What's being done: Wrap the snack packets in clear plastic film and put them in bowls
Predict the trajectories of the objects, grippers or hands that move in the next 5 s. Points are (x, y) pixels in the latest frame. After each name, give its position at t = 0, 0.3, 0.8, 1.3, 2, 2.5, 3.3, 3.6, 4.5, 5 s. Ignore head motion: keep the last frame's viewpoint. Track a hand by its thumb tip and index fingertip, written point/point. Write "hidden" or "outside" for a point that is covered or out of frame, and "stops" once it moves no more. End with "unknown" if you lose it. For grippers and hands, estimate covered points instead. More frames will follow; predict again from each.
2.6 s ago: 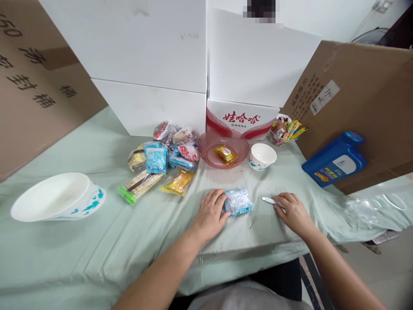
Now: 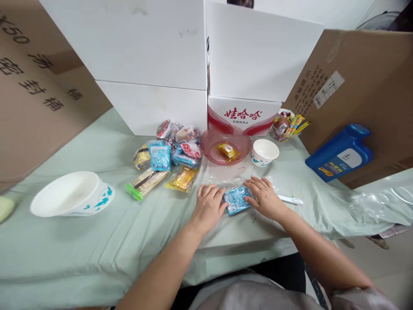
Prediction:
blue snack packets: (237, 200) (236, 200) (245, 208) (250, 213) (222, 139) (219, 151) stops
clear plastic film: (232, 193) (234, 195) (245, 218) (246, 220) (247, 214) (233, 204) (246, 205) (245, 206) (237, 200) (240, 201)
white pen-shaped cutter: (288, 200) (288, 200) (288, 200) (288, 200) (288, 200) (288, 200) (296, 192) (300, 193) stops
left hand: (225, 199)/(227, 192) (235, 223)/(240, 228) (235, 225)/(238, 229) (235, 233)/(234, 201) (233, 234)/(234, 201) (217, 211)/(221, 197) (222, 238)/(226, 243) (221, 231)/(224, 234) (211, 187)/(203, 180) (215, 197)/(213, 182)
right hand: (245, 196)/(244, 183) (248, 212)/(238, 201) (262, 210)/(265, 209) (256, 226)/(251, 203) (222, 150)/(227, 133) (260, 230)/(250, 206) (295, 207)/(291, 199) (283, 235)/(285, 230) (271, 191)/(268, 190) (272, 190)/(270, 189)

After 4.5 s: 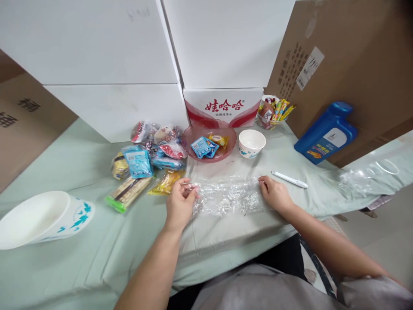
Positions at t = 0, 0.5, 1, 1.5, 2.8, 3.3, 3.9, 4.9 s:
clear plastic film: (228, 196) (231, 197) (233, 194) (235, 195) (228, 193) (234, 192) (235, 196) (243, 203)
left hand: (198, 188)/(189, 181) (205, 196)/(200, 182) (199, 192)/(196, 187) (197, 193)/(201, 185) (212, 206)/(215, 192) (201, 208)/(209, 208) (201, 193)/(201, 193) (226, 216)/(231, 206)
right hand: (262, 182)/(258, 182) (262, 180)/(261, 180) (269, 181)/(268, 183) (271, 183)/(271, 182) (242, 218)/(241, 188) (269, 207)/(265, 208) (271, 188)/(268, 188) (271, 229)/(263, 210)

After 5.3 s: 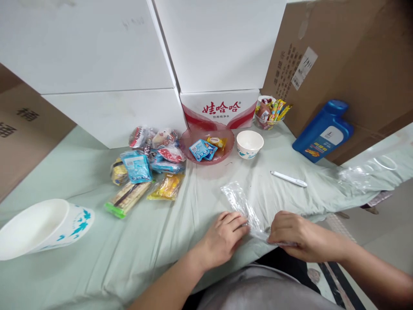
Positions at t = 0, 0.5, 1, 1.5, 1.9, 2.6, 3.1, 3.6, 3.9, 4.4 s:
clear plastic film: (247, 212) (243, 208) (244, 208) (237, 207) (239, 214) (240, 207) (236, 205) (233, 201) (240, 173) hidden
left hand: (242, 238)/(252, 230) (233, 238)/(238, 231) (235, 241)/(249, 229) (238, 243)/(250, 232) (234, 222)/(238, 204) (230, 219)/(239, 210) (229, 218)/(237, 209) (231, 220)/(238, 216) (222, 209)/(227, 209) (225, 212)/(228, 211)
right hand: (279, 241)/(267, 245) (236, 193)/(234, 187) (235, 184)/(233, 185) (235, 202)/(232, 202) (234, 218)/(231, 207) (248, 219)/(238, 215) (236, 199)/(233, 195) (240, 209)/(233, 201) (248, 177)/(240, 174) (229, 145)/(229, 145)

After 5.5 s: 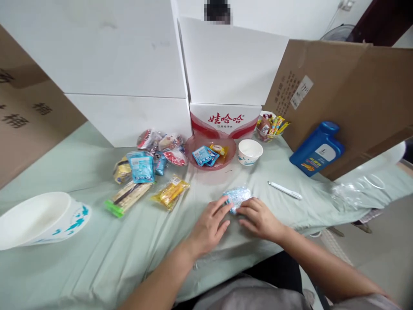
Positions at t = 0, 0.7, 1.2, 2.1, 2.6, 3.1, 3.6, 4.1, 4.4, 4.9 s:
blue snack packets: (237, 199) (237, 199) (237, 199) (236, 202) (236, 203) (229, 208) (235, 210) stops
clear plastic film: (239, 197) (238, 197) (238, 198) (225, 205) (227, 204) (234, 210) (232, 214) (234, 226) (235, 222) (237, 213)
white pen-shaped cutter: (285, 190) (251, 199) (276, 196) stops
left hand: (226, 219)/(233, 206) (227, 227)/(236, 211) (226, 219)/(229, 201) (204, 202)/(205, 202) (217, 215)/(222, 218) (214, 216)/(221, 218) (216, 221)/(220, 224) (211, 235)/(220, 224) (214, 233)/(227, 205) (219, 240)/(229, 208)
right hand: (242, 216)/(238, 208) (258, 202)/(251, 197) (244, 206)/(240, 197) (245, 211)/(246, 211) (247, 212)/(240, 210) (250, 217)/(244, 207) (265, 221)/(259, 226) (260, 232)/(257, 220) (262, 215)/(260, 218) (257, 195)/(252, 189)

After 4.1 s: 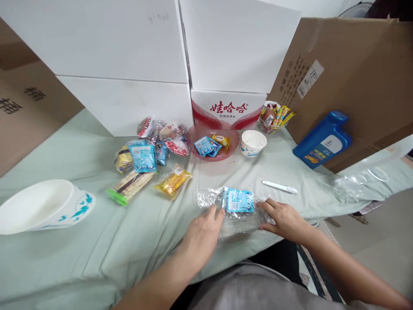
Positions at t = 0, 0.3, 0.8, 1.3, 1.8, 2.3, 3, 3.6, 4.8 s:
blue snack packets: (239, 201) (240, 198) (239, 198) (239, 198) (236, 190) (238, 169) (219, 151) stops
clear plastic film: (236, 215) (238, 211) (239, 203) (242, 213) (239, 210) (242, 205) (238, 208) (232, 199) (221, 204)
left hand: (213, 223)/(222, 213) (216, 221)/(230, 195) (221, 228)/(231, 198) (220, 206)/(216, 188) (224, 223)/(224, 189) (225, 225)/(226, 197) (223, 223)/(225, 198) (222, 251)/(225, 228) (197, 203)/(197, 200)
right hand: (261, 221)/(259, 210) (264, 205)/(262, 208) (260, 186)/(255, 180) (263, 202)/(265, 202) (239, 193)/(234, 181) (241, 170)/(238, 167) (231, 195)/(227, 191) (266, 226)/(259, 222) (247, 186)/(248, 186)

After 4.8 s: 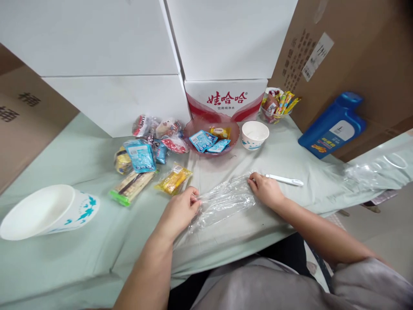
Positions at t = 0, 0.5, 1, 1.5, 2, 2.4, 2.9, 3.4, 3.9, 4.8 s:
clear plastic film: (223, 201) (226, 201) (227, 204) (223, 201) (234, 200) (231, 204) (244, 205) (246, 201) (246, 199) (256, 204)
left hand: (199, 201)/(199, 198) (199, 201)/(199, 203) (212, 198)/(201, 198) (182, 188)/(181, 181) (225, 221)/(228, 197) (223, 220)/(225, 194) (222, 238)/(223, 224) (209, 202)/(212, 204) (209, 191)/(206, 189) (241, 226)/(245, 209)
right hand: (249, 180)/(250, 180) (255, 176)/(255, 177) (252, 178)/(255, 178) (252, 178)/(255, 178) (257, 173)/(260, 174) (244, 216)/(238, 191) (271, 220)/(263, 204) (285, 197)/(279, 196) (282, 195)/(279, 188) (300, 220)/(289, 218)

